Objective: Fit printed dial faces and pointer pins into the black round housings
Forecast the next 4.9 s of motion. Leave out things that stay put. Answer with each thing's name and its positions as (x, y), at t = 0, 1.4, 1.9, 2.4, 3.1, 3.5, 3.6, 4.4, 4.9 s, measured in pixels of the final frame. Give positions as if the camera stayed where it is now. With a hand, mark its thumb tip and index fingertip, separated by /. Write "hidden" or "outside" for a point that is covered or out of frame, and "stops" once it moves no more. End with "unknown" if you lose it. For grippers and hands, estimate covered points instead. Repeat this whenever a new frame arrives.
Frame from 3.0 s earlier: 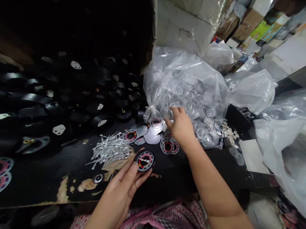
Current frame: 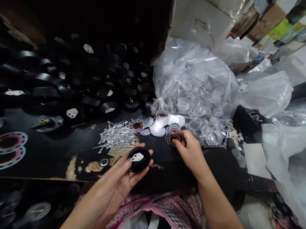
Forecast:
black round housing: (139, 159) (147, 155) (133, 171) (114, 155) (142, 148) (142, 150) (142, 150) (144, 151) (159, 154)
printed dial face: (174, 138) (148, 156) (133, 174) (113, 155) (142, 150) (143, 153) (143, 153) (145, 151) (159, 153)
slim metal tool: (214, 147) (214, 147) (214, 147) (214, 147) (214, 147) (214, 147) (214, 147) (219, 145) (164, 152)
white pointer pin: hidden hidden hidden hidden (143, 152) (143, 154) (143, 154) (145, 151) (158, 152)
left hand: (132, 155)/(140, 145) (142, 156)/(146, 144) (133, 171)/(136, 158) (117, 153)/(122, 149) (143, 150)/(142, 141) (145, 153)/(144, 146) (145, 153)/(144, 147) (143, 148)/(149, 147) (155, 149)/(160, 148)
right hand: (174, 139)/(172, 136) (153, 148)/(153, 150) (139, 162)/(139, 159) (139, 145)/(140, 149) (147, 153)/(147, 157) (149, 152)/(149, 159) (149, 152)/(150, 160) (228, 142)/(222, 142) (170, 147)/(164, 159)

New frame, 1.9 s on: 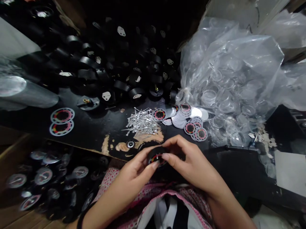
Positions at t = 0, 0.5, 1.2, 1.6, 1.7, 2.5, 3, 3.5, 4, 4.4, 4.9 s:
black round housing: (158, 156) (142, 139) (167, 137) (167, 139) (167, 139) (169, 140) (182, 145) (179, 141) (179, 143) (183, 141) (178, 138)
printed dial face: (158, 159) (141, 139) (168, 138) (170, 141) (170, 141) (172, 140) (184, 144) (183, 143) (182, 143) (187, 141) (181, 138)
slim metal tool: (240, 148) (240, 148) (240, 148) (240, 148) (240, 148) (251, 148) (190, 145) (215, 146) (234, 147) (242, 149) (242, 149)
white pointer pin: hidden hidden (169, 141) (170, 143) (170, 142) (169, 140) (181, 143) (180, 143) (179, 143) (183, 142) (177, 142)
left hand: (159, 156)/(160, 146) (145, 138)/(149, 134) (169, 138)/(166, 130) (171, 142)/(168, 135) (171, 142)/(168, 136) (168, 137)/(173, 137) (179, 140)/(183, 140) (184, 143)/(183, 139) (174, 140)/(181, 141) (181, 138)/(180, 134) (174, 139)/(176, 134)
right hand: (165, 150)/(164, 146) (163, 133)/(163, 137) (172, 142)/(172, 146) (175, 142)/(175, 149) (175, 142)/(175, 149) (272, 146)/(261, 145) (202, 140)/(197, 152) (185, 146)/(181, 157) (255, 142)/(248, 140) (197, 148)/(192, 146) (180, 139)/(179, 141)

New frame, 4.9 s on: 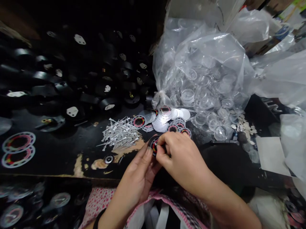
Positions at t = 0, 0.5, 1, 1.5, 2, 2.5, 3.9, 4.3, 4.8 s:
black round housing: (155, 146) (150, 153) (150, 152) (148, 151) (123, 173) hidden hidden hidden hidden
black round housing: (50, 123) (50, 123) (50, 123) (50, 123) (50, 123) (44, 127) (151, 146) (149, 150) (104, 163)
printed dial face: (155, 146) (150, 153) (150, 152) (149, 153) hidden hidden hidden hidden hidden
printed dial face: hidden (172, 132) (172, 132) (172, 132) (172, 132) (172, 132) (152, 145) (151, 152) (103, 164)
clear plastic cover: hidden hidden (183, 99) (149, 152) (126, 178) hidden hidden hidden hidden
white pointer pin: (154, 150) (148, 152) (148, 151) hidden hidden hidden hidden hidden hidden
left hand: (150, 148)/(154, 141) (156, 150)/(153, 144) (154, 150)/(151, 144) (152, 151)/(152, 135) (123, 179)/(124, 164) (66, 126)/(53, 114) (143, 145)/(148, 138) (148, 155)/(150, 140) (101, 163)/(103, 157)
right hand: (159, 146)/(158, 148) (177, 103)/(176, 103) (186, 100)/(182, 95) (154, 145)/(145, 139) (141, 147)/(141, 157) (142, 153)/(143, 162) (159, 140)/(156, 138) (153, 147)/(161, 145) (134, 145)/(136, 145)

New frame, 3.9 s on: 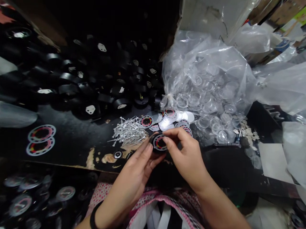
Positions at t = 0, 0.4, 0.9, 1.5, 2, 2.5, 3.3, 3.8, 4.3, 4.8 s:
black round housing: (159, 143) (157, 147) (116, 156) (114, 149) (146, 142) (147, 147) (166, 147) (164, 146) (165, 148) (167, 145)
printed dial face: (160, 142) (158, 149) (116, 157) (125, 147) (148, 144) (150, 150) (165, 148) (165, 148) (165, 149) (165, 145)
slim metal tool: (226, 145) (226, 145) (226, 145) (226, 145) (226, 145) (226, 145) (221, 145) (221, 145) stops
white pointer pin: hidden hidden hidden hidden (148, 147) (151, 151) (165, 147) (165, 146) stops
left hand: (153, 141)/(156, 136) (157, 151)/(158, 138) (115, 155)/(116, 150) (116, 147)/(121, 138) (147, 145)/(146, 135) (154, 151)/(150, 142) (160, 143)/(168, 146) (164, 145)/(166, 144) (166, 144)/(167, 143) (160, 142)/(165, 141)
right hand: (168, 138)/(165, 136) (161, 144)/(169, 143) (143, 142)/(144, 142) (137, 143)/(144, 144) (152, 145)/(151, 150) (157, 149)/(159, 158) (232, 140)/(228, 138) (171, 145)/(163, 155) (176, 141)/(168, 147) (230, 139)/(223, 137)

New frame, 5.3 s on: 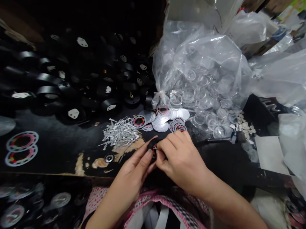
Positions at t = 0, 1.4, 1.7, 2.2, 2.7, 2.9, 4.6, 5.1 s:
black round housing: (154, 148) (153, 144) (158, 145) (164, 146) (165, 149) (165, 153) hidden hidden
printed dial face: (155, 148) (153, 144) (158, 146) (164, 147) (166, 151) (166, 155) hidden hidden
clear plastic cover: hidden (173, 132) (157, 140) (163, 143) (166, 151) (166, 155) hidden hidden
left hand: (153, 149)/(155, 140) (148, 141)/(153, 137) (157, 140)/(162, 135) (164, 146)/(166, 137) (165, 149)/(166, 136) (170, 156)/(169, 138) outside (78, 117)/(62, 103)
right hand: (159, 149)/(159, 153) (174, 128)/(170, 119) (167, 142)/(158, 129) (169, 136)/(169, 136) (177, 124)/(173, 129) (172, 131)/(169, 146) unknown

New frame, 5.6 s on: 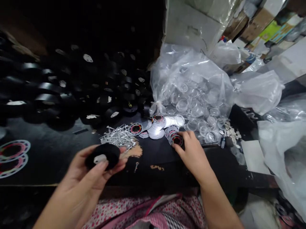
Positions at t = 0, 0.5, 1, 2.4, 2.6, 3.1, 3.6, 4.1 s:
black round housing: (103, 157) (131, 161) (133, 162) (102, 174) (92, 177) (112, 163) (137, 154) (136, 160)
printed dial face: (176, 140) (171, 137) (148, 153) (101, 175) (90, 178) (111, 164) (137, 156) (137, 162)
white pointer pin: hidden hidden hidden hidden hidden (132, 169) (137, 158) (137, 163)
left hand: (112, 159)/(106, 148) (121, 154)/(134, 149) (118, 158)/(131, 148) (100, 175)/(103, 164) (85, 177)/(90, 168) (106, 163)/(114, 154) (136, 156)/(137, 145) (138, 162)/(138, 152)
right hand: (175, 143)/(175, 134) (175, 134)/(170, 131) (151, 151)/(149, 146) (129, 156)/(127, 156) (121, 156)/(124, 156) (132, 159)/(136, 158) (142, 157)/(141, 162) (143, 160)/(146, 169)

